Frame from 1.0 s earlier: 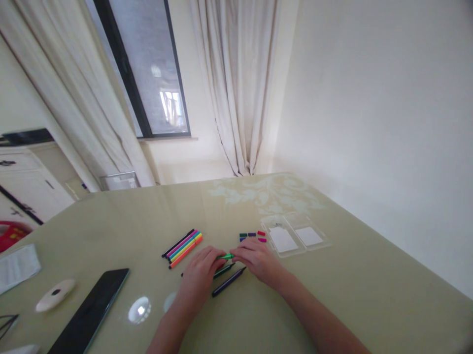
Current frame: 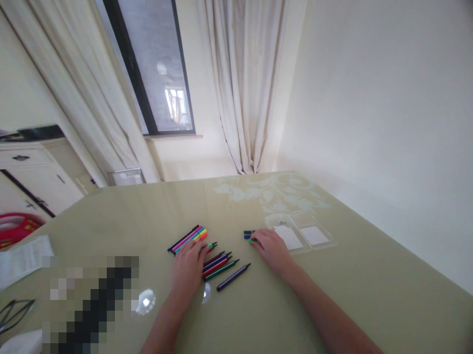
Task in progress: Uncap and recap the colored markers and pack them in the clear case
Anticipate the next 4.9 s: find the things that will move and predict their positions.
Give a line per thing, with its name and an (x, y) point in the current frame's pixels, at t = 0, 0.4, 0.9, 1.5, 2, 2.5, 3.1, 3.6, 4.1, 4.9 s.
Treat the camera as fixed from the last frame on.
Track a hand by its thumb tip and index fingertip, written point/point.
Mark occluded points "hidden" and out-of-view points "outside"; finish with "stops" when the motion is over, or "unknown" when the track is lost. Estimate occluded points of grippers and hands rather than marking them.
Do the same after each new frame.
light green marker: (205, 249) (207, 253) (194, 264) stops
orange marker: (197, 241) (197, 241) (201, 243) (232, 253) (212, 246) (205, 249) (193, 259) stops
yellow marker: (194, 240) (194, 240) (194, 240) (194, 240) (194, 240) (194, 240) (191, 240) (216, 242) (226, 254) (195, 255)
orange marker cap: (203, 236) (203, 236) (209, 237) (238, 252) (265, 229) (263, 239) stops
yellow marker cap: (203, 231) (203, 231) (203, 231) (203, 231) (203, 231) (203, 231) (202, 234) (229, 238) (238, 251) (251, 226)
left hand: (206, 247)/(208, 247) (208, 248)/(210, 251) (195, 246)/(196, 247) (230, 254)/(232, 256) (214, 245)/(217, 246) (200, 246)/(203, 249) (187, 245)/(187, 243) (210, 245)/(214, 244) (231, 255)/(234, 252) (198, 242)/(203, 243)
right hand: (252, 241)/(250, 241) (252, 241)/(251, 242) (250, 237)/(249, 238) (244, 256)/(238, 250) (264, 232)/(258, 227) (262, 240)/(259, 241) (263, 243)/(262, 244) (250, 242)/(247, 231) (239, 252)/(238, 252) (254, 223)/(252, 227)

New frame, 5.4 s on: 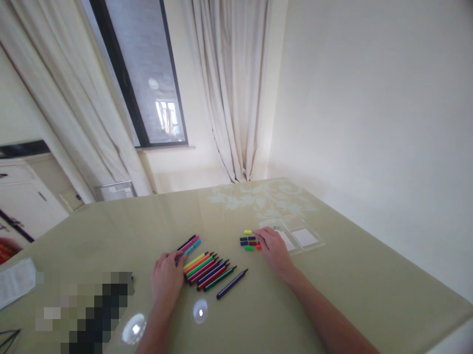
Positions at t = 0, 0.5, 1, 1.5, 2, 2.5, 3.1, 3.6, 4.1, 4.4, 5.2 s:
light blue marker: (191, 250) (228, 256) (209, 253) (195, 259) (197, 256) stops
pink marker: (190, 245) (190, 245) (190, 245) (190, 245) (188, 248) (230, 249) (234, 255) (233, 253) (193, 248) (194, 252) (189, 257)
light blue marker cap: (197, 243) (237, 254) (251, 232) (255, 231) stops
pink marker cap: (196, 239) (196, 239) (196, 239) (196, 239) (194, 240) (240, 247) (239, 257) (240, 255) (258, 245) stops
left hand: (181, 254)/(181, 254) (224, 258)/(227, 260) (208, 249)/(211, 250) (188, 252)/(191, 253) (177, 253)/(179, 253) (218, 255)/(221, 254) (229, 260)/(231, 261) (229, 257)/(230, 259) (182, 251)/(184, 250) (186, 253)/(187, 253) (171, 254)/(170, 256)
right hand: (258, 236)/(251, 235) (241, 252)/(235, 252) (255, 232)/(247, 233) (258, 229)/(256, 232) (260, 237)/(254, 237) (244, 250)/(239, 247) (241, 258)/(237, 258) (241, 257)/(236, 257) (256, 246)/(254, 248) (254, 253)/(254, 254) (254, 253)/(254, 251)

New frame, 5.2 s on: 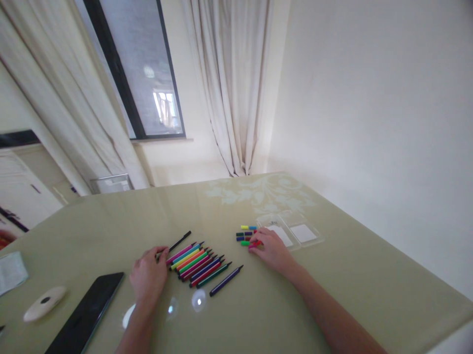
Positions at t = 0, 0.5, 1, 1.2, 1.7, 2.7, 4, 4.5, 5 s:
yellow marker: (186, 259) (186, 259) (186, 259) (186, 259) (186, 259) (194, 256) (177, 277) hidden hidden
pink marker: (181, 254) (181, 254) (181, 254) (181, 254) (181, 254) hidden (172, 263) (168, 262) (169, 259)
black marker: (174, 245) (187, 237) (224, 250) (227, 252) (172, 240) (194, 243) (183, 254) (186, 245) (186, 245)
dark green marker: (214, 274) (214, 274) (214, 274) (214, 274) (214, 274) (209, 281) (217, 265) (210, 258) (211, 259)
dark purple marker: (226, 280) (226, 280) (226, 280) (226, 280) (226, 280) (220, 286) (219, 262) (213, 255) (213, 258)
black marker cap: (188, 234) (202, 228) (240, 247) (241, 248) (264, 222) (248, 226) stops
clear plastic case: (290, 232) (290, 232) (290, 232) (290, 232) (290, 232) (290, 232) (288, 235) (281, 234) (281, 233)
left hand: (164, 249)/(165, 250) (178, 242)/(180, 241) (216, 254)/(219, 251) (223, 255)/(226, 254) (171, 240)/(173, 238) (190, 246)/(192, 245) (219, 262)/(206, 240) (212, 257)/(201, 238) (212, 261)/(206, 241)
right hand: (250, 248)/(251, 246) (243, 246)/(242, 235) (240, 248)/(237, 247) (239, 249)/(237, 249) (265, 220)/(262, 220) (215, 314)/(211, 260) (261, 231)/(257, 227) (254, 234)/(249, 230) (261, 231)/(258, 229)

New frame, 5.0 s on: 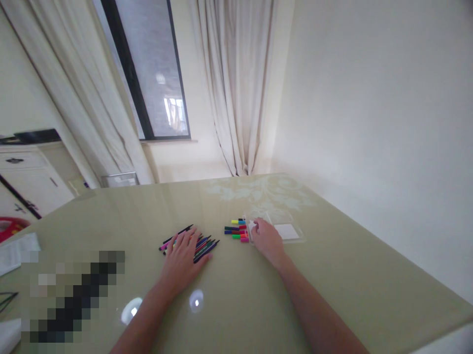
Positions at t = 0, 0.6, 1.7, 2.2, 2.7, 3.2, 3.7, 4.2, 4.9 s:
yellow marker: hidden (166, 249) (185, 235) stops
pink marker: (166, 246) (168, 246) (182, 236) (182, 236) (182, 236) (182, 236) (176, 240) (184, 233) (216, 240)
pink marker cap: (245, 241) (245, 241) (245, 241) (245, 241) (245, 241) (244, 240) (244, 240) (242, 231) (228, 235)
clear plastic case: (274, 228) (285, 229) stops
left hand: (206, 253)/(202, 234) (208, 256)/(203, 253) (177, 237)/(179, 238) (180, 239)/(182, 241) (180, 240)/(184, 241) (176, 237)/(178, 239) (168, 239)/(170, 242) (182, 234)/(183, 234) (210, 243)/(215, 243)
right hand: (256, 227)/(254, 225) (264, 225)/(264, 224) (251, 230)/(248, 233) (250, 231)/(247, 233) (248, 234)/(245, 237) (244, 240)/(244, 240) (244, 242)/(245, 243) (240, 235)/(239, 235) (231, 234)/(230, 235)

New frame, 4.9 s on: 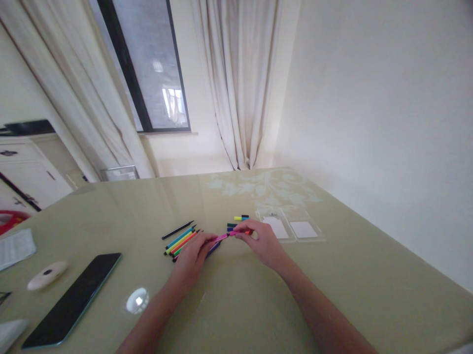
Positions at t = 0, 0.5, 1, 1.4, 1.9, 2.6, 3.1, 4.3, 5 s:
light green marker: (178, 252) (178, 252) (178, 252) (178, 252) (178, 252) (178, 252) (178, 252) (199, 240) (213, 240)
orange marker: (182, 246) (182, 246) (182, 246) (182, 246) (187, 241) (202, 236) (218, 241) (232, 272) (232, 272)
pink marker: (219, 238) (220, 240) (223, 245) (240, 274) stops
orange marker cap: (247, 234) (247, 234) (247, 234) (247, 234) (248, 236) (239, 230) (234, 236) (249, 264) (249, 264)
pink marker cap: (232, 233) (232, 235) (233, 238) (255, 267) stops
left hand: (212, 241)/(217, 240) (216, 243)/(221, 241) (221, 248)/(225, 246) (242, 278)/(241, 277) (182, 238)/(183, 242) (198, 236)/(201, 237) (214, 242)/(218, 244) (207, 241)/(209, 246) (211, 242)/(212, 242)
right hand: (235, 232)/(233, 232) (234, 233)/(232, 235) (236, 232)/(234, 234) (251, 230)/(248, 233) (249, 236)/(250, 236) (240, 231)/(238, 231) (234, 235)/(232, 235) (245, 237)/(240, 236) (236, 234)/(235, 232)

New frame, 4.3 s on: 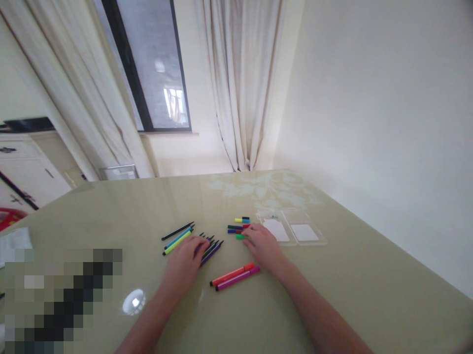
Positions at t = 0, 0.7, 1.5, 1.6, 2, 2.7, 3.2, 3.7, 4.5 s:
light green marker: (200, 242) (214, 243) (218, 244) (219, 245) (223, 249) (228, 271) stops
dark blue marker: hidden hidden hidden hidden hidden (204, 249) (198, 247) (205, 237) (219, 246)
red marker: hidden hidden hidden hidden hidden hidden (198, 244) (193, 245) (182, 247)
light green marker cap: (240, 237) (235, 234) (233, 238) (232, 239) (236, 241) (245, 263) stops
left hand: (207, 243)/(209, 248) (211, 244)/(213, 244) (214, 246)/(219, 244) (215, 246)/(221, 244) (220, 250)/(223, 249) (209, 252)/(205, 243) (192, 243)/(192, 244) (201, 240)/(206, 238) (216, 246)/(223, 242)
right hand: (245, 240)/(240, 238) (237, 236)/(235, 234) (236, 237)/(233, 237) (236, 238)/(233, 238) (238, 233)/(235, 235) (236, 241)/(234, 239) (235, 236)/(234, 233) (236, 233)/(233, 232) (233, 239)/(231, 239)

